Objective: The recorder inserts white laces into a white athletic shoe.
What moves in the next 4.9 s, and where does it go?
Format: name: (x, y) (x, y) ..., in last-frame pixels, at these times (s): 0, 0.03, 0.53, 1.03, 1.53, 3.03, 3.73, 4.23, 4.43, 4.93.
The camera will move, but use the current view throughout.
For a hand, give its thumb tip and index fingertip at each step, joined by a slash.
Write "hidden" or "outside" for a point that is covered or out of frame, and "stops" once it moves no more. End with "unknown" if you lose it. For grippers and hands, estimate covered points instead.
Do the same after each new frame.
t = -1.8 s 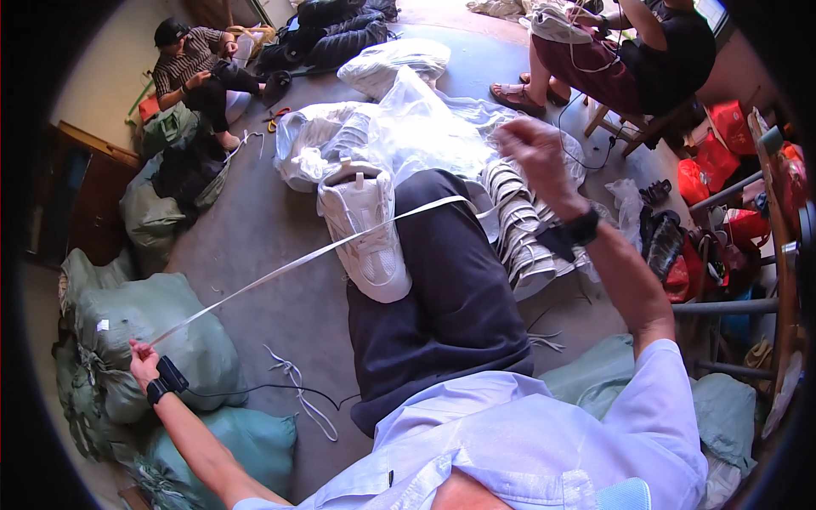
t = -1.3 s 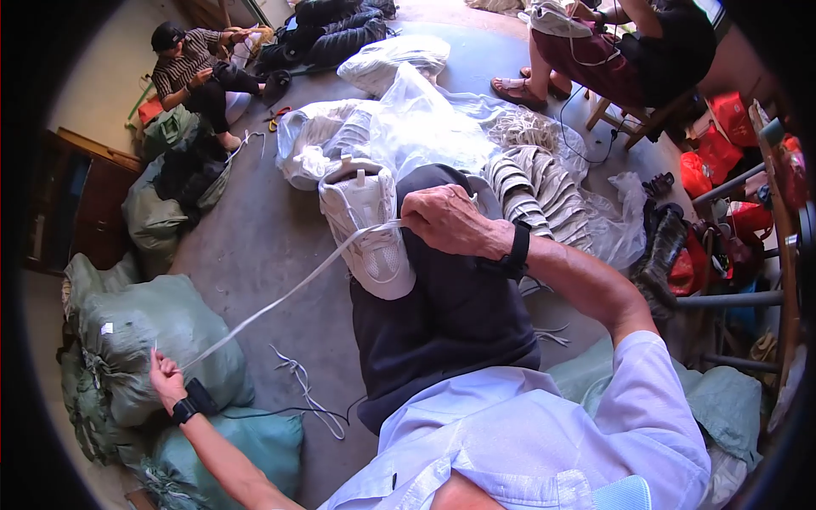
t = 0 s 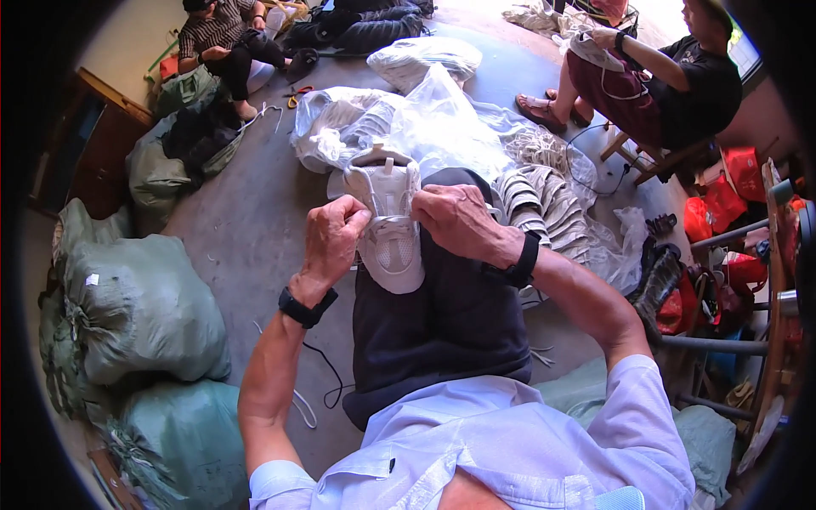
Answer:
white shoelace: (389, 224) (390, 224) (390, 226) (393, 224) (393, 225) (400, 217) (437, 204) (409, 213) stops
left hand: (365, 211)/(363, 219) (365, 210)/(363, 218) (364, 225)/(363, 218) (393, 192)/(390, 190) (374, 169)/(377, 170) (377, 182)/(379, 180) (389, 203)/(372, 166) (375, 219)/(369, 205) (375, 216)/(371, 209) (372, 220)/(367, 215)
right hand: (423, 216)/(420, 208) (425, 218)/(420, 207) (423, 216)/(424, 209) (369, 158)/(377, 155) (417, 178)/(416, 166) (506, 123)/(506, 124) (637, 151)/(640, 154) (556, 155)/(558, 153) (472, 187)/(473, 179) (469, 177)/(473, 175)

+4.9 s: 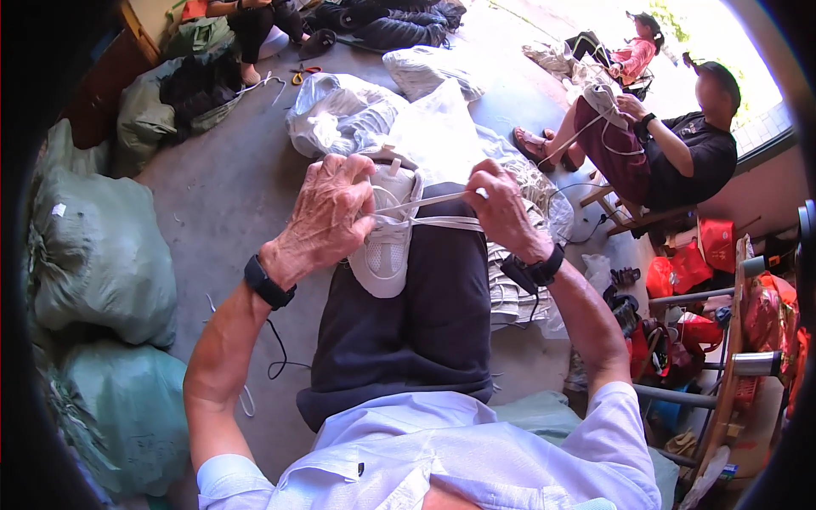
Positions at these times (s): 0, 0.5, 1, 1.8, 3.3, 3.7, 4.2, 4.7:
white shoelace: (405, 214) (381, 223) (386, 224) (373, 213) (402, 216) (394, 215) (398, 214) (386, 212)
left hand: (365, 216)/(361, 209) (373, 197)/(380, 187) (377, 193)/(377, 187) (129, 188)/(136, 178) (367, 207)/(359, 198) (319, 214)/(316, 216) (284, 187)/(294, 185) (129, 246)/(133, 237)
right hand: (466, 196)/(471, 194) (400, 234)/(403, 224) (410, 237)/(410, 221) (429, 232)/(440, 232) (525, 217)/(521, 213) (549, 212)/(547, 213) (629, 218)/(628, 213) (594, 205)/(589, 202)

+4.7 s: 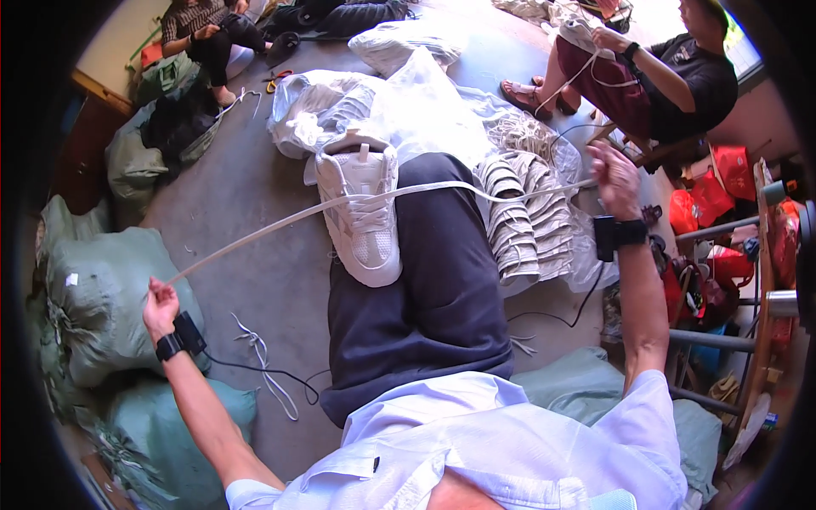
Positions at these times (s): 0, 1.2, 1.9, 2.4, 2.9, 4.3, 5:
white shoelace: (376, 196) (358, 204) (361, 205) (360, 204) (366, 206) (368, 217) (363, 220)
left hand: (148, 288)/(150, 278) (166, 276)/(168, 268) (332, 208)/(332, 213) (331, 203)/(333, 214) (340, 200)/(335, 189) (353, 162)/(352, 165) (345, 152)/(349, 153)
right hand: (598, 146)/(593, 143) (406, 193)/(409, 191) (405, 193)/(407, 191) (405, 193)/(406, 191) (404, 193)/(389, 179) (399, 193)/(395, 186) (401, 196)/(392, 191)

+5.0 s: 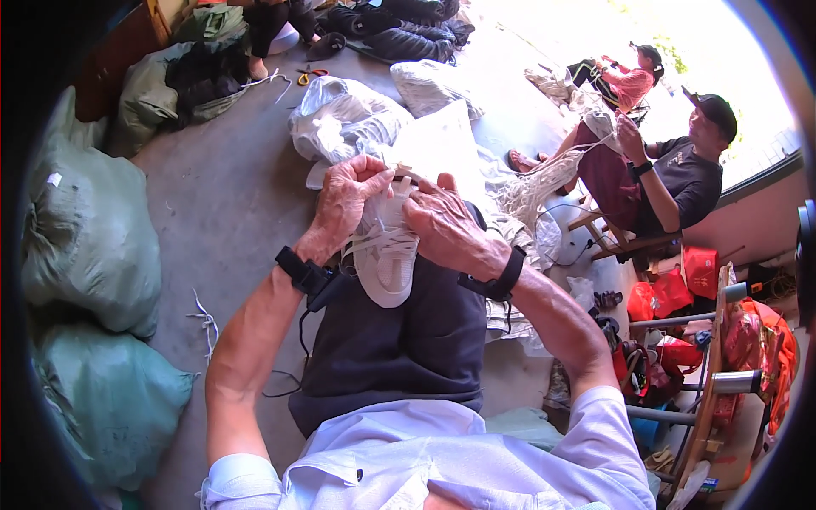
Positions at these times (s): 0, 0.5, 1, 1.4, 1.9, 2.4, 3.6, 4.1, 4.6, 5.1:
white shoelace: (381, 240) (378, 240) (375, 239) (374, 240) (397, 228) (396, 233) (400, 235) (392, 237) (394, 233) (408, 229)
left hand: (390, 171)/(390, 174) (385, 171)/(387, 174) (380, 164)/(387, 169) (377, 162)/(384, 167) (381, 175)/(387, 180) (378, 210)/(376, 210) (382, 213)/(375, 213) (388, 215)/(383, 214) (387, 214)/(381, 216) (371, 201)/(364, 198)
right hand: (419, 228)/(414, 222) (415, 231)/(413, 223) (403, 227)/(396, 213) (392, 209)/(394, 206) (414, 124)/(407, 131) (412, 182)/(419, 163) (422, 206)/(424, 194) (405, 218)/(413, 199) (405, 224)/(416, 213) (492, 201)/(503, 202)

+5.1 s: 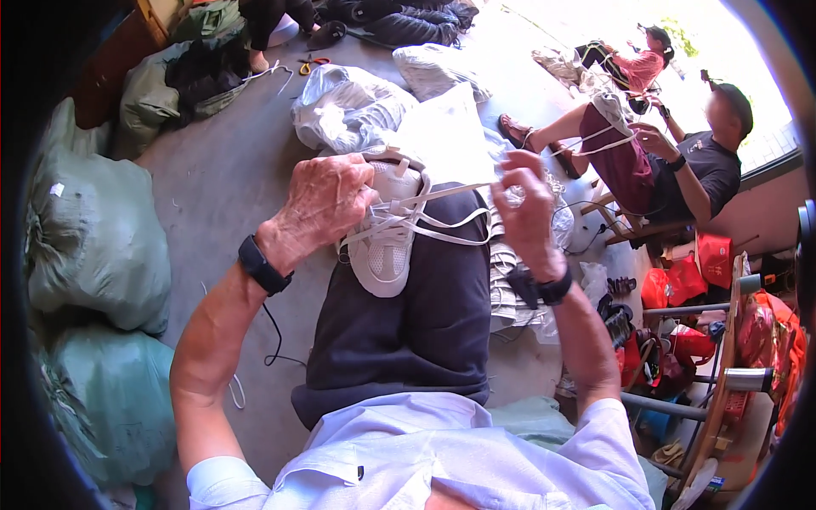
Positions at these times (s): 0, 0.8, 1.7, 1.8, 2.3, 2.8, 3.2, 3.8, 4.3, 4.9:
white shoelace: (405, 217) (424, 217) (419, 215) (420, 214) (401, 218) (404, 219) (398, 215) (395, 215) (383, 207) (347, 203)
left hand: (366, 189)/(359, 187) (389, 219)/(385, 210) (380, 212)/(382, 200) (375, 205)/(384, 190) (366, 193)/(358, 184) (364, 193)/(359, 186) (367, 173)/(363, 165) (357, 162)/(360, 161) (224, 144)/(227, 140) (87, 203)/(89, 197)
right hand: (494, 186)/(505, 187) (486, 213)/(492, 203) (527, 205)/(530, 204) (527, 206)/(530, 205) (436, 246)/(432, 240) (429, 253)/(439, 249) (430, 260)/(439, 256) (433, 260)/(442, 256) (441, 253)/(446, 248) (411, 229)/(406, 214)

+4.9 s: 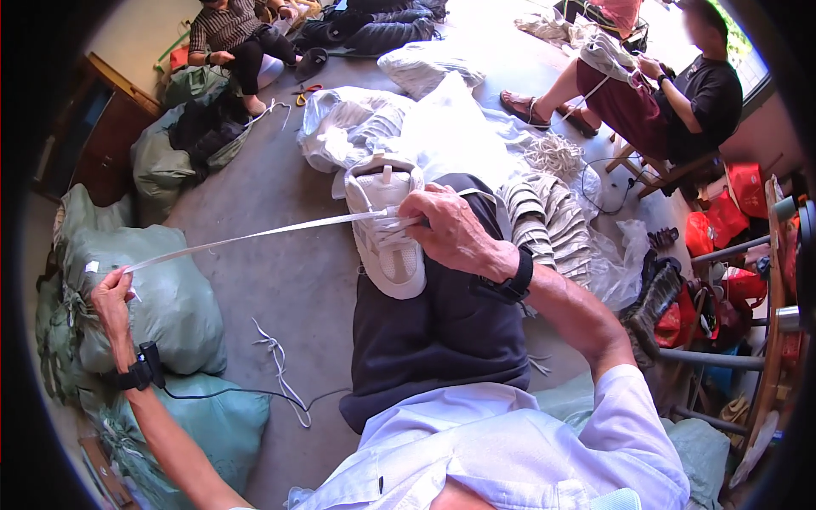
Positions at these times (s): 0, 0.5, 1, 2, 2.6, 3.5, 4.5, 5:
white shoelace: (357, 218) (356, 219) (400, 221) (389, 221) (394, 220) (376, 212) (403, 215) (417, 209)
left hand: (124, 272)/(125, 266) (143, 281)/(142, 270) (375, 214)/(374, 201) (376, 225)/(368, 207) (376, 215)/(371, 211) (312, 212)/(311, 215) (373, 214)/(373, 205) (369, 208)/(366, 185)
right hand: (419, 228)/(409, 216) (427, 220)/(424, 196) (447, 234)/(449, 234) (400, 209)/(423, 211) (416, 208)/(404, 197) (415, 211)/(421, 202) (446, 205)/(450, 206) (502, 196)/(509, 197)

